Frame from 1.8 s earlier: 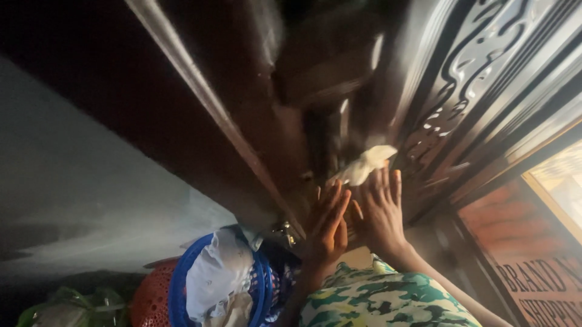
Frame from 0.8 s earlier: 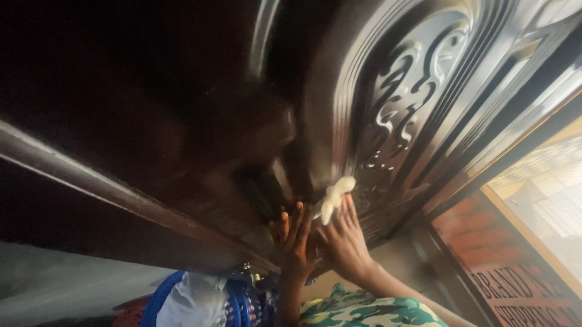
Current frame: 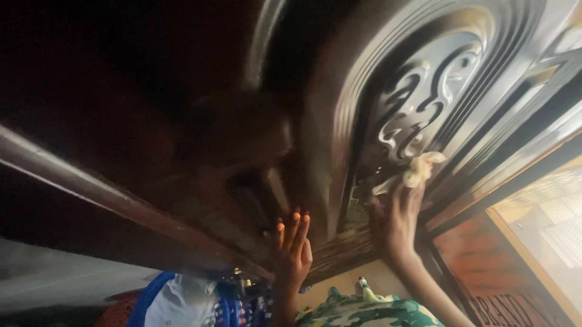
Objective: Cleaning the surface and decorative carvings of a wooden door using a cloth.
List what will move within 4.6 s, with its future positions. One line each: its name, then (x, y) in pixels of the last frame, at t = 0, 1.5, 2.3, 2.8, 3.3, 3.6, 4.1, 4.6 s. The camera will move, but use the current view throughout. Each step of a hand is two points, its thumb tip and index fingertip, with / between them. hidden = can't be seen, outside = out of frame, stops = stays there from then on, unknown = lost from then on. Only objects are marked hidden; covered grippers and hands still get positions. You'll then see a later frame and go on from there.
white cleaning cloth: (418, 169) (392, 178) (403, 171) (400, 182) (425, 173) (433, 173) (439, 170) (454, 169)
left hand: (305, 235)/(307, 219) (357, 226)/(366, 206) (345, 213)/(355, 201) (345, 212)/(354, 199) (344, 213)/(353, 201) (345, 214)/(353, 201) (344, 217)/(352, 205) (345, 217)/(350, 206)
right hand: (371, 196)/(404, 170) (366, 202)/(377, 182) (378, 189)/(392, 175) (383, 195)/(394, 181) (408, 179)/(424, 166) (417, 181)/(438, 164) (418, 181)/(438, 164) (440, 167)/(459, 148)

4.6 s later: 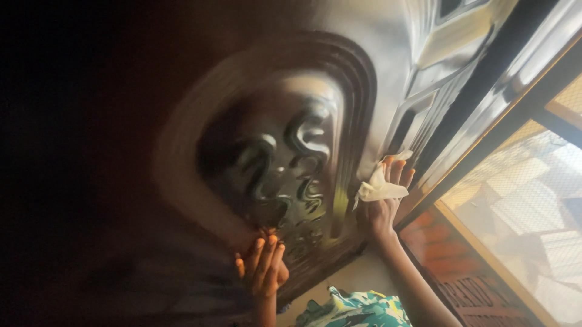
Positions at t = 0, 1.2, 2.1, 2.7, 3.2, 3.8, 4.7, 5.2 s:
white cleaning cloth: (380, 183) (402, 177) (404, 182) (413, 157) (402, 172) (400, 174) (357, 198) (359, 199)
left hand: (275, 258)/(281, 243) (281, 251)/(284, 249) stops
right hand: (367, 183)/(382, 162) (391, 174)/(408, 151) (394, 183)/(404, 159) (399, 154)/(419, 132) (401, 166)/(405, 153) (391, 176)/(404, 156) (346, 199)/(359, 184) (353, 201)/(362, 184)

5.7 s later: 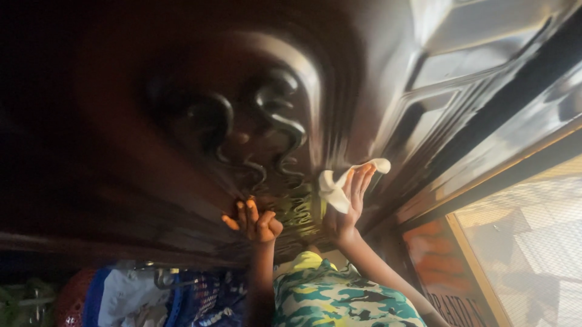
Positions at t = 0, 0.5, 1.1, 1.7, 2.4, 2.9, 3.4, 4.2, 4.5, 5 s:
white cleaning cloth: (343, 183) (316, 187) (380, 168) (407, 164) (311, 195) (302, 190) (285, 189) (307, 188) (320, 185) (263, 193)
left hand: (265, 215)/(269, 212) (266, 215)/(269, 213) (267, 214)/(271, 212) (270, 215)/(273, 211) (239, 208)/(239, 193) (245, 205)/(245, 191) (245, 208)/(248, 193) (234, 215)/(241, 198) (234, 216)/(241, 199) (247, 214)/(246, 198)
right hand: (335, 191)/(351, 169) (322, 191)/(318, 177) (382, 171)/(382, 158) (380, 177)/(407, 151) (294, 201)/(313, 182) (285, 196)/(295, 176) (267, 197)/(277, 177) (300, 209)/(300, 175) (297, 196)/(314, 175) (251, 220)/(259, 188)

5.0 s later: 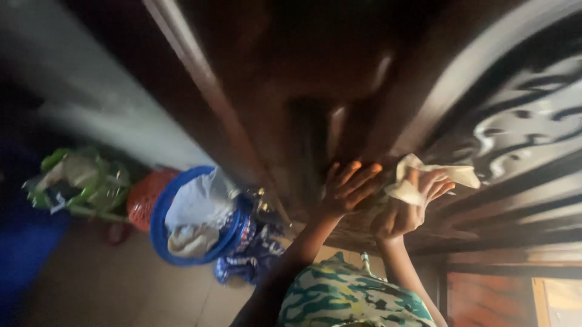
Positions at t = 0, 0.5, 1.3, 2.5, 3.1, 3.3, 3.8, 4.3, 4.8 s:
white cleaning cloth: (426, 177) (415, 173) (387, 175) (401, 172) (516, 188) (534, 193) (461, 187) (361, 175) (347, 172)
left hand: (374, 189)/(383, 174) (379, 184)/(388, 171) (356, 190)/(367, 174) (320, 187)/(326, 174) (327, 182)/(335, 170) (328, 181)/(336, 169) (331, 183)/(336, 170) (331, 187)/(330, 174) (317, 190)/(318, 177)
right hand: (401, 197)/(421, 171) (355, 163)/(376, 160) (357, 193)/(376, 168) (362, 197)/(379, 179) (474, 190)/(481, 186) (479, 187)/(515, 176) (388, 182)/(436, 182) (331, 193)/(345, 169) (314, 198)/(324, 169)

